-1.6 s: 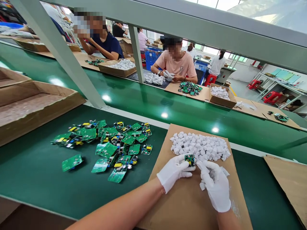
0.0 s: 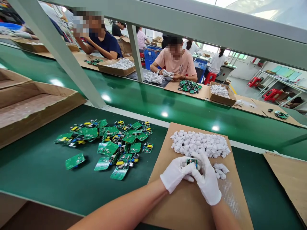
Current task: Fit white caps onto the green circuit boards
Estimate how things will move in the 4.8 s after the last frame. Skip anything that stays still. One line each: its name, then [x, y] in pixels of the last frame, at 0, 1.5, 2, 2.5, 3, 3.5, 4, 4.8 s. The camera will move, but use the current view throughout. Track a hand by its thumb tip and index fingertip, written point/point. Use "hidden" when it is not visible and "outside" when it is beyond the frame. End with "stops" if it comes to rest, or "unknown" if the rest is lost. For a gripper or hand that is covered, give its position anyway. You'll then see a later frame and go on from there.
green circuit board: [191, 163] [195, 164] [196, 170] [195, 170] [194, 170] [193, 171] [191, 169] [197, 170]
right hand: [193, 169]/[198, 151] [195, 165]/[189, 160] [195, 165]/[190, 156] [198, 165]/[193, 154] [197, 165]/[194, 153] [198, 164]/[192, 154] [197, 163]/[192, 154] [194, 168]/[193, 154]

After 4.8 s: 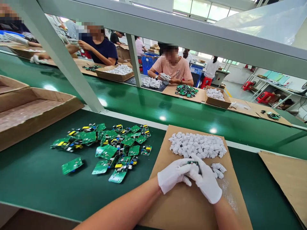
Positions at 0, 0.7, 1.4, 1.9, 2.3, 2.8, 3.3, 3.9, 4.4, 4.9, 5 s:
green circuit board: [194, 165] [196, 165] [197, 164] [183, 141] [168, 119] [132, 116] stops
green circuit board: hidden hidden hidden hidden hidden hidden [177, 163] [182, 163] [182, 161] [184, 159] [184, 159]
soft white cap: hidden hidden hidden hidden hidden hidden [203, 182] [194, 176] hidden hidden hidden
left hand: [196, 167]/[200, 166] [194, 164]/[198, 168] [196, 165]/[199, 167] [188, 142]/[188, 137] [171, 117]/[169, 114] [147, 155]/[151, 146] [184, 158]/[182, 152] [186, 154]/[190, 156] [185, 155]/[191, 150] [184, 153]/[189, 153] [184, 153]/[190, 151]
right hand: [192, 168]/[191, 155] [196, 164]/[190, 155] [194, 166]/[189, 155] [198, 166]/[205, 150] [194, 165]/[195, 151] [197, 166]/[195, 153] [206, 175]/[202, 169] [192, 177]/[193, 176] [189, 197]/[186, 177] [177, 218]/[174, 185] [184, 199]/[183, 175]

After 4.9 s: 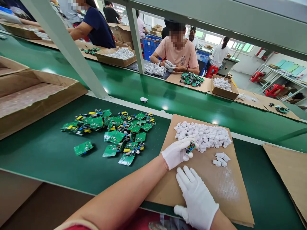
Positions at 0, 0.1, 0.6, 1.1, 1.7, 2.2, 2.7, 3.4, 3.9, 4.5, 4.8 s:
green circuit board: [190, 147] [190, 147] [192, 150] [195, 148] [195, 151] [196, 154] [195, 153] [197, 153] [198, 156] [198, 159] [197, 159]
soft white cap: hidden hidden [204, 162] [201, 153] [200, 153] [200, 153] [199, 153] hidden hidden hidden hidden
left hand: [191, 141]/[195, 141] [191, 141]/[196, 140] [193, 142]/[198, 142] [199, 150]/[198, 144] [199, 155]/[202, 148] [200, 155]/[203, 153] [204, 158]/[203, 153] [201, 154]/[202, 157] [202, 155]/[202, 159] [200, 157]/[203, 155] [199, 157]/[203, 157]
right hand: [183, 197]/[180, 170] [189, 182]/[188, 162] [203, 163]/[203, 156] [204, 158]/[205, 151] [204, 157]/[205, 155] [203, 157]/[202, 155] [201, 158]/[197, 152] [200, 160]/[196, 154] [197, 157]/[197, 147] [200, 154]/[197, 145] [199, 155]/[197, 144]

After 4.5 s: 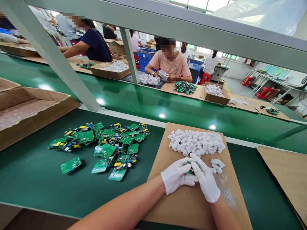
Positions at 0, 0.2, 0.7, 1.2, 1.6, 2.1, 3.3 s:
green circuit board: [191, 168] [190, 168] [192, 169] [190, 165] [189, 165] [193, 163] [194, 162]
left hand: [192, 166]/[196, 163] [192, 166]/[197, 166] [196, 172]/[202, 163] [199, 173]/[200, 172] [198, 172]/[200, 171] [197, 166]/[200, 165] [196, 165]/[200, 166]

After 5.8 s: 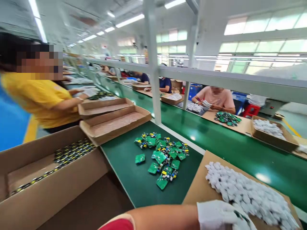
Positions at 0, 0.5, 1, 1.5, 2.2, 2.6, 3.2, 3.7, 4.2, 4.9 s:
green circuit board: [241, 217] [246, 193] [249, 174] [216, 152] [188, 133] stops
green circuit board: hidden hidden hidden hidden [185, 155] [208, 167] [233, 222] [228, 210] [233, 207] [234, 207]
soft white cap: hidden hidden hidden hidden hidden [261, 219] outside hidden hidden outside

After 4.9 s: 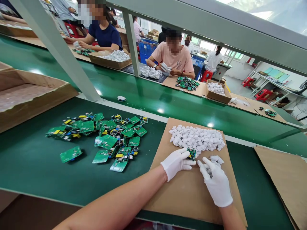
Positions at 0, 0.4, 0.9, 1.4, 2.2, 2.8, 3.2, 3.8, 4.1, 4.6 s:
green circuit board: [191, 154] [193, 155] [193, 157] [194, 158] [193, 158] [195, 161] [195, 164] [198, 170] [195, 168] [195, 165]
soft white cap: [201, 164] [198, 159] [197, 158] [198, 160] hidden hidden hidden hidden hidden hidden
left hand: [192, 153]/[193, 152] [195, 157]/[197, 154] [195, 163]/[198, 153] [198, 162]/[201, 159] [199, 161]/[198, 163] [199, 162]/[196, 167] [203, 174]/[203, 168] [198, 167]/[201, 170] [196, 164]/[198, 166] [198, 167]/[201, 160]
right hand: [203, 168]/[203, 159] [201, 163]/[201, 159] [200, 164]/[199, 160] [197, 165]/[198, 155] [197, 166]/[204, 150] [196, 165]/[195, 152] [197, 163]/[193, 155] [206, 162]/[194, 156] [196, 163]/[194, 152] [200, 164]/[195, 154]

